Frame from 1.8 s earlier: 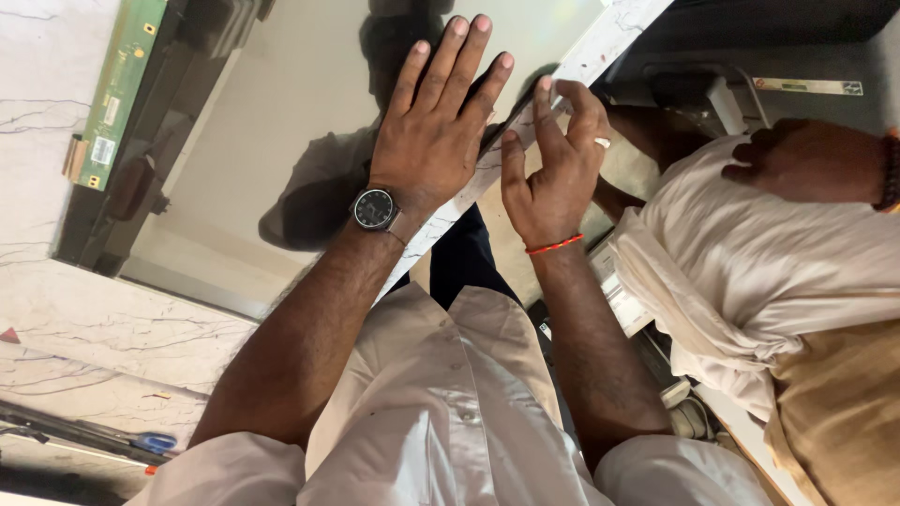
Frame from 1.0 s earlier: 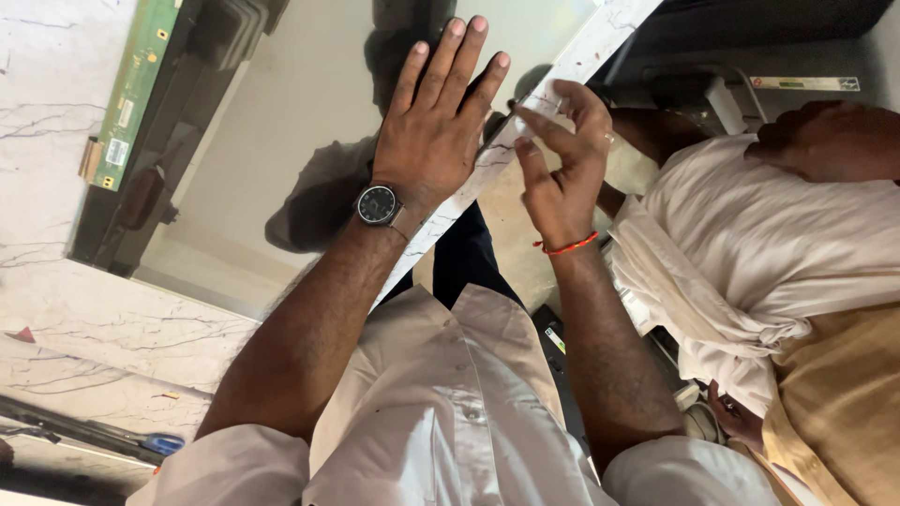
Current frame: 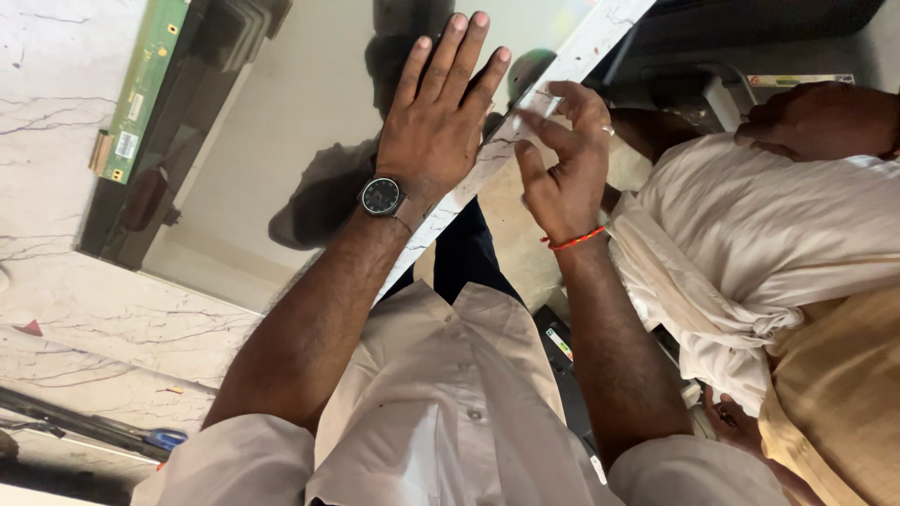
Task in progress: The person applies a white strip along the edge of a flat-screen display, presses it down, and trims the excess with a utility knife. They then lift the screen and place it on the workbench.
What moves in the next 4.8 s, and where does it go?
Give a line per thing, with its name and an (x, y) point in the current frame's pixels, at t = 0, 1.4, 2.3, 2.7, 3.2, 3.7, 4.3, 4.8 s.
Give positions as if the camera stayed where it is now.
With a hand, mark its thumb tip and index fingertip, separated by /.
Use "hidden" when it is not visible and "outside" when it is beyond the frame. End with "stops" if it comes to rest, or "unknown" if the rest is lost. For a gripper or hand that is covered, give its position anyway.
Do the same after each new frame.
left hand: (488, 103)/(506, 48) (489, 110)/(498, 49) (526, 143)/(521, 97) (531, 146)/(523, 87) (532, 152)/(525, 90) (527, 146)/(512, 97) (529, 147)/(511, 105) (530, 132)/(519, 97)
right hand: (520, 147)/(523, 101) (551, 129)/(563, 95) (556, 42)/(601, 13) (555, 42)/(597, 16) (554, 40)/(592, 16) (557, 40)/(600, 9) stops

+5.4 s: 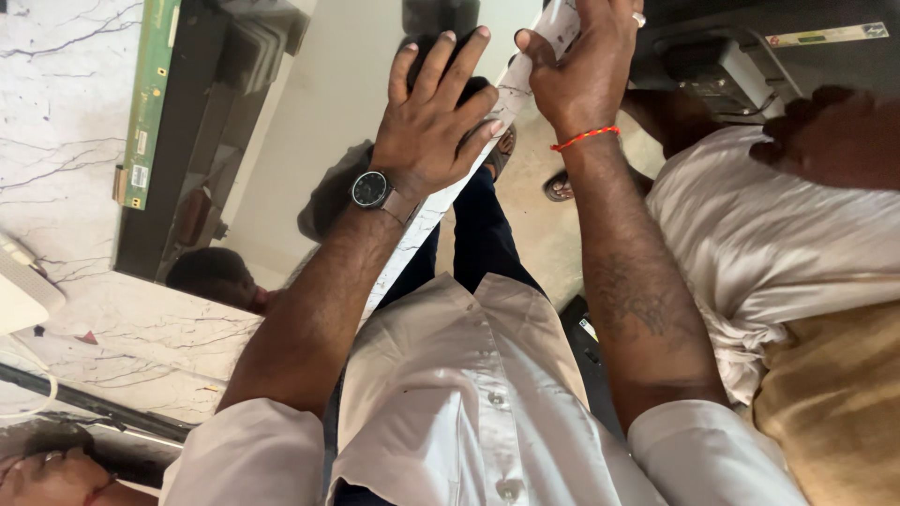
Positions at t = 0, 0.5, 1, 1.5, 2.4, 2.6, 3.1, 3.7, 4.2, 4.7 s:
thin black adhesive strip: hidden hidden hidden hidden hidden hidden hidden (477, 123) (480, 138) (476, 146)
left hand: (499, 124)/(485, 98) (501, 131)/(484, 99) (479, 100)/(483, 98) (483, 87)/(480, 89) (485, 100)/(478, 108) (480, 101)/(476, 109) (481, 98)/(477, 97) (474, 130)/(466, 127) (470, 130)/(464, 137) (463, 119)/(489, 117)
right hand: (519, 35)/outside (520, 37)/outside (521, 36)/(555, 1) (523, 37)/(558, 4) (523, 36)/(559, 8) (529, 56)/(527, 35) (482, 113)/(488, 110) (474, 132)/(482, 123) (480, 150)/(501, 119) (470, 139)/(476, 134)

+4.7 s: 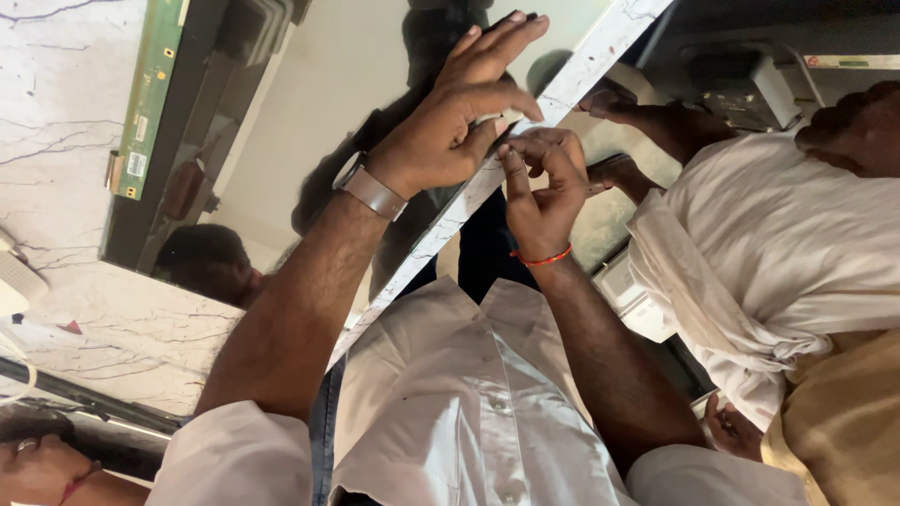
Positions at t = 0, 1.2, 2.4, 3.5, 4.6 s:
thin black adhesive strip: (508, 157) (502, 172) (473, 217) (473, 200) (445, 238)
left hand: (497, 127)/(527, 130) (490, 166)/(478, 170) (450, 187)/(453, 191) (477, 186)/(447, 194) (428, 214)/(432, 209)
right hand: (502, 150)/(508, 145) (489, 168)/(496, 164) (469, 213)/(477, 206) (460, 203)/(493, 187) (448, 252)/(475, 235)

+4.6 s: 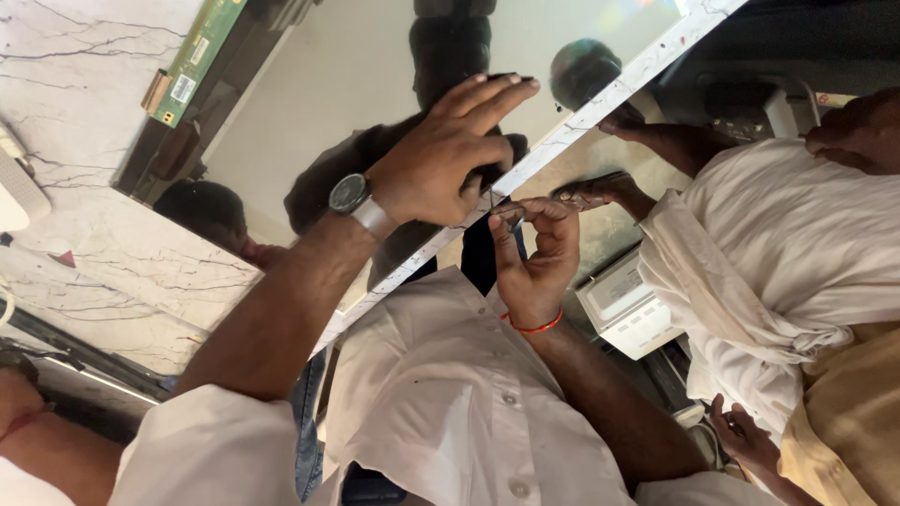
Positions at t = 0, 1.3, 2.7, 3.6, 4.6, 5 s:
thin black adhesive strip: (492, 205) (481, 212) (469, 195) (447, 242) (553, 233) (594, 234)
left hand: (476, 181)/(482, 175) (487, 173)/(476, 186) (458, 215)/(449, 228) (462, 192)/(474, 195) (435, 248)/(461, 215) (438, 252)/(457, 224)
right hand: (494, 220)/(526, 204) (468, 234)/(510, 192) (468, 218)/(504, 159) (437, 262)/(478, 204) (556, 234)/(561, 233) (605, 231)/(612, 226)

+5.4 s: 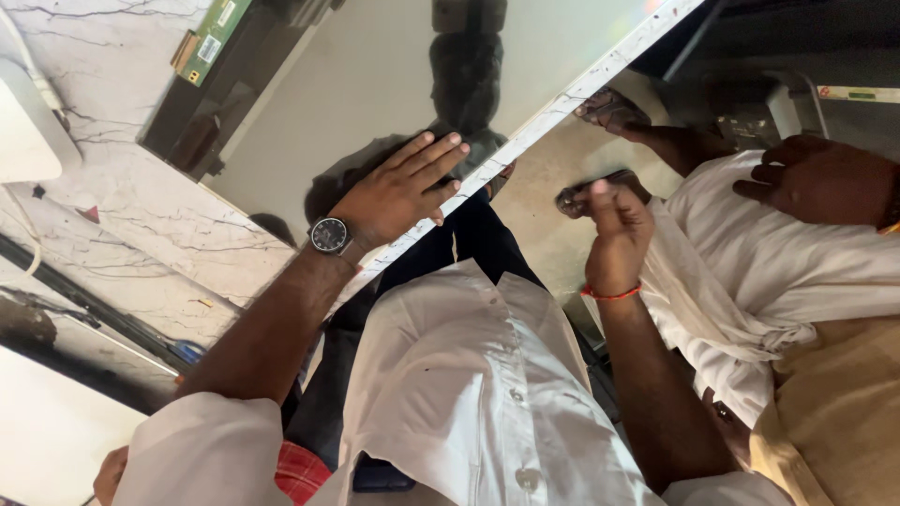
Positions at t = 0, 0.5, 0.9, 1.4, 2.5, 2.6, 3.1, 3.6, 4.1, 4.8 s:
thin black adhesive strip: (586, 194) hidden hidden hidden (474, 244) (496, 238) (591, 101) outside outside outside
left hand: (442, 222)/(461, 190) (449, 210)/(454, 196) (453, 198)/(448, 198) (458, 195)/(447, 194) (457, 279)/(476, 247) (464, 266)/(498, 243) (512, 253)/(516, 209) (370, 310)/(360, 292) (382, 298)/(372, 281) (344, 285)/(333, 271)
right hand: (601, 187)/(582, 199) (511, 194)/(524, 197) (481, 160)/(497, 175) (482, 162)/(497, 174) (485, 246)/(488, 236) (506, 235)/(510, 227) (770, 9)/outside outside outside (465, 215)/(468, 171)

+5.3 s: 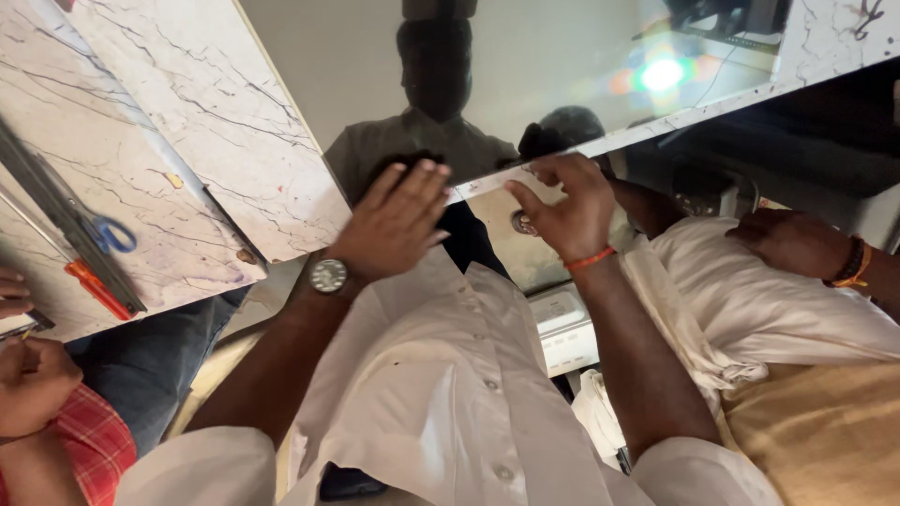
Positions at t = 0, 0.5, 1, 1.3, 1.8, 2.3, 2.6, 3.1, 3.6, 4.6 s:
left hand: (445, 232)/(443, 185) (470, 223)/(477, 176) stops
right hand: (510, 189)/(536, 179) (512, 163)/(534, 166) (510, 164)/(535, 166) (513, 167)/(534, 165) (524, 164)/(535, 164) (518, 161)/(534, 164) (520, 164)/(534, 161) (529, 160)/(534, 158) (530, 159)/(537, 157) (544, 156)/(543, 144)

